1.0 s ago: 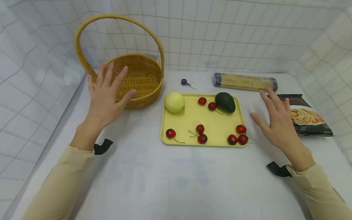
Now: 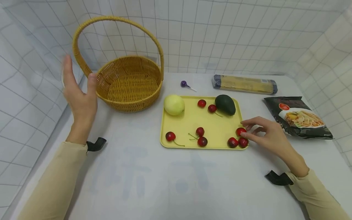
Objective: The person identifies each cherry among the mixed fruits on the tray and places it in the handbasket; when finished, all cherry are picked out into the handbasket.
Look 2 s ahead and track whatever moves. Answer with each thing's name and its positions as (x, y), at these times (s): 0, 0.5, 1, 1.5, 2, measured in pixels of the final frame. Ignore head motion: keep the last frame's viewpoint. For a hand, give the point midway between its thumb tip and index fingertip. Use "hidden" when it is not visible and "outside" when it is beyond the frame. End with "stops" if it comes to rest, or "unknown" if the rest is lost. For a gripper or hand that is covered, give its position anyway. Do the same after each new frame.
red cherry: (240, 131) (241, 132) (243, 127) (232, 111) (198, 98)
left hand: (75, 65) (91, 79) stops
right hand: (236, 131) (234, 133) (236, 130) (224, 112) (190, 99)

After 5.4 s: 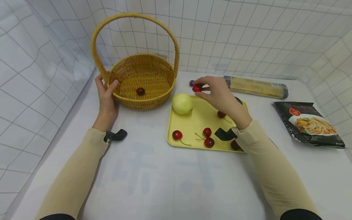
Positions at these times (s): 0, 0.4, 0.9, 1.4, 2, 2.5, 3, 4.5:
red cherry: (197, 89) (174, 87) (158, 91) (147, 77) stops
red cherry: (221, 114) (221, 114) (221, 114) (221, 114) (221, 114) (221, 114) (218, 119) (202, 101)
right hand: (188, 90) (166, 88) (151, 90) (178, 88) (210, 103) (217, 111) (213, 120) (193, 104)

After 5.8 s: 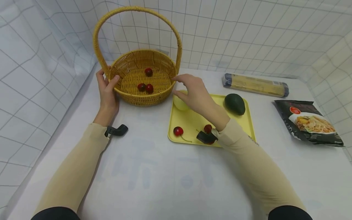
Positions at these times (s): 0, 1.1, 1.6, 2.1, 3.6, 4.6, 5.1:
red cherry: (208, 128) (208, 128) (206, 126) (202, 125) (167, 84) (160, 72) (160, 72)
right hand: (167, 86) (203, 117) (200, 127) (196, 127) (160, 87) (184, 86) (194, 98)

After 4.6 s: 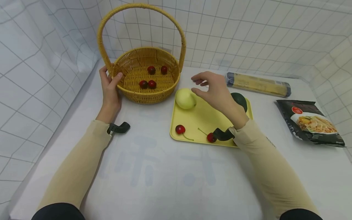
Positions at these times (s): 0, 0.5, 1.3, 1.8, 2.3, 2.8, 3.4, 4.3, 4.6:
red cherry: (180, 130) (180, 130) (180, 130) (179, 130) (177, 132) (177, 131) (165, 102) (159, 85) (159, 85)
right hand: (187, 85) (197, 96) (183, 116) (174, 131) (171, 133) (172, 132) (159, 103) (183, 84) (195, 96)

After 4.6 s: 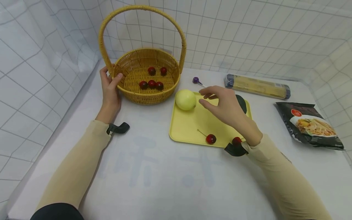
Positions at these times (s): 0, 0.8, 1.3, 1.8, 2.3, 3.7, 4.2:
red cherry: (211, 139) (211, 139) (210, 138) (209, 137) (207, 136) (143, 76) (138, 77)
right hand: (194, 97) (200, 129) (202, 138) (203, 139) (201, 138) (137, 77) (135, 70)

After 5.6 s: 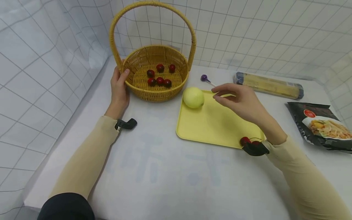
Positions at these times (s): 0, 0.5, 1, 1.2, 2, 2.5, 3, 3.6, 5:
red cherry: (245, 141) (245, 141) (245, 141) (245, 141) (245, 138) (239, 135) (239, 134) (239, 131) (205, 81)
right hand: (208, 97) (224, 116) (231, 132) (234, 137) (235, 138) (231, 135) (231, 136) (231, 134) (197, 83)

